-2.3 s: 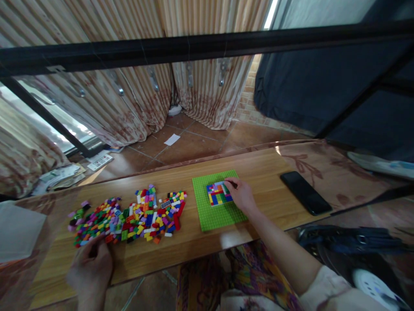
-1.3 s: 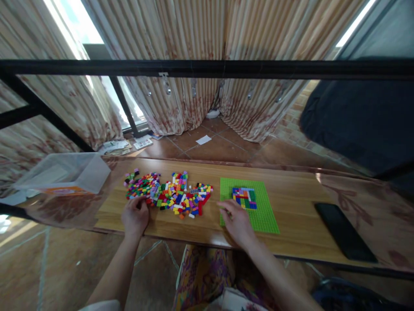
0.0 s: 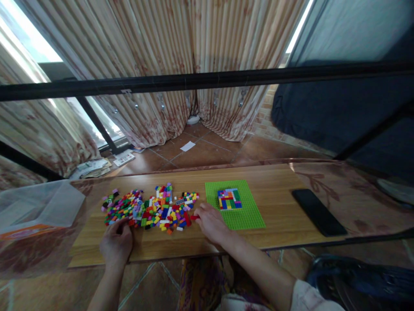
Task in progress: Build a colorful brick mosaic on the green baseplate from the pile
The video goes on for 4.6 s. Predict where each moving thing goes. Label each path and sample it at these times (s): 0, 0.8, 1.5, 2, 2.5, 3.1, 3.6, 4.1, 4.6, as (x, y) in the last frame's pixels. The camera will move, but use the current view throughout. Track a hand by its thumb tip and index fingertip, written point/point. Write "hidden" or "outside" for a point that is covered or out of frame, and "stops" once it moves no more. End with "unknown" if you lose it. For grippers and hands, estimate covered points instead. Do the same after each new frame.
long red brick: (195, 218) (224, 192) stops
left hand: (126, 224)/(129, 219) (130, 219)/(127, 215) (221, 192)/(222, 187) (223, 189)/(226, 191) (222, 190)/(226, 192) (184, 220)/(184, 215) (175, 231)/(179, 226) (178, 230)/(181, 228) (191, 220)/(192, 221)
right hand: (197, 220)/(195, 220) (228, 192)/(224, 195) (238, 187)/(236, 185) (234, 189)/(231, 187) (233, 189)/(230, 188) (264, 196)/(260, 195) (261, 203)/(259, 202) (260, 203)/(258, 202) (259, 203)/(255, 202)

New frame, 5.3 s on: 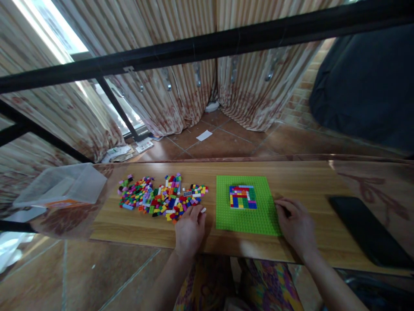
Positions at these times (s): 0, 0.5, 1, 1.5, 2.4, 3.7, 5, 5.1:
small blue brick: hidden hidden (217, 187) (234, 181) (237, 185) hidden (232, 189) (232, 189)
left hand: (203, 213)/(204, 209) (200, 200)/(199, 198) (217, 190)/(222, 186) (232, 183)/(237, 183) (235, 184)/(239, 188) (237, 186)/(237, 188) (184, 222)/(188, 216) (185, 221)/(188, 217)

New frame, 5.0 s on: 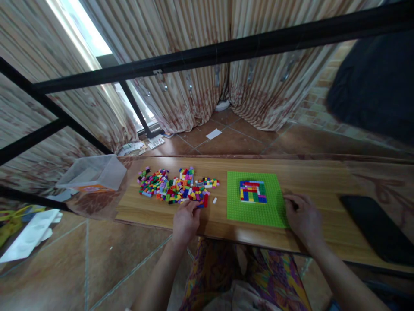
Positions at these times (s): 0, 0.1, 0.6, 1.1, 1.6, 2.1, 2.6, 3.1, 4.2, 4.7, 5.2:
long blue brick: (200, 206) (199, 206) (213, 198) (238, 183) (243, 180) stops
left hand: (196, 209)/(200, 205) (197, 209)/(200, 206) (213, 201)/(214, 199) (235, 184)/(241, 187) (241, 180)/(244, 181) (244, 178)/(244, 180) (245, 179)/(246, 182) (243, 183)/(245, 181) (242, 184)/(243, 181) (243, 185)/(244, 183) (233, 185)/(236, 177)

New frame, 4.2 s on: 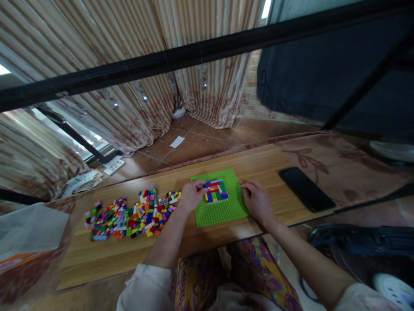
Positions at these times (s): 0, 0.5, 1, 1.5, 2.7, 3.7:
small white brick: (182, 216) (182, 216) (182, 216) (182, 216) hidden (172, 220)
left hand: (206, 189)/(207, 185) (206, 190)/(208, 187) (196, 194)/(198, 184) (168, 224)/(173, 221) (183, 220)/(186, 219) (176, 218)/(179, 218)

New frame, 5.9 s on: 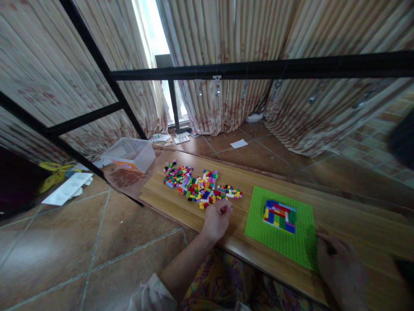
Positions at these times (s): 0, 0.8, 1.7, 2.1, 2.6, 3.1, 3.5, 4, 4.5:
light blue brick: hidden hidden (214, 193) (242, 208) (269, 234) (252, 224) (246, 219) (231, 219) (231, 219)
small lime green brick: hidden hidden (210, 193) (247, 210) (273, 231) (282, 238) (301, 239) (287, 211) hidden
left hand: (231, 208)/(235, 209) (193, 190)/(194, 183) (211, 197)/(213, 188) (245, 214)/(250, 205) (266, 237)/(277, 231) (255, 231)/(256, 225) (251, 226)/(247, 218) (233, 223)/(234, 219) (233, 224)/(235, 219)
right hand: (320, 240)/(317, 236) (321, 240)/(318, 236) (321, 239)/(316, 234) (312, 234)/(304, 226) (279, 236)/(271, 226) (283, 239)/(275, 234) (303, 243)/(294, 232) (288, 213)/(283, 210) (270, 200)/(267, 202)

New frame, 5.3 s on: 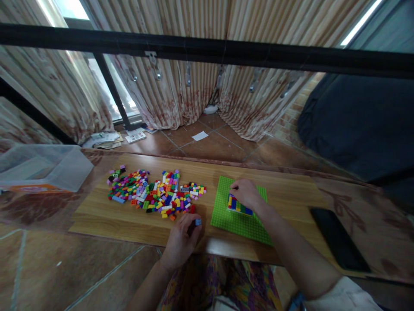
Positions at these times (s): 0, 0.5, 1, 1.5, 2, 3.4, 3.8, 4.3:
light blue brick: (198, 222) (197, 222) (210, 226) (227, 233) (252, 232) (276, 222) stops
left hand: (199, 226)/(202, 222) (199, 226)/(201, 221) (211, 232)/(213, 223) (225, 233)/(224, 221) (192, 199)/(198, 199) (218, 193)/(219, 195) (229, 192)/(233, 194) (230, 193)/(231, 186)
right hand: (232, 191)/(229, 196) (231, 191)/(229, 196) (237, 220)/(231, 215) (229, 238)/(220, 230) (251, 235)/(246, 229) (275, 222)/(270, 218) stops

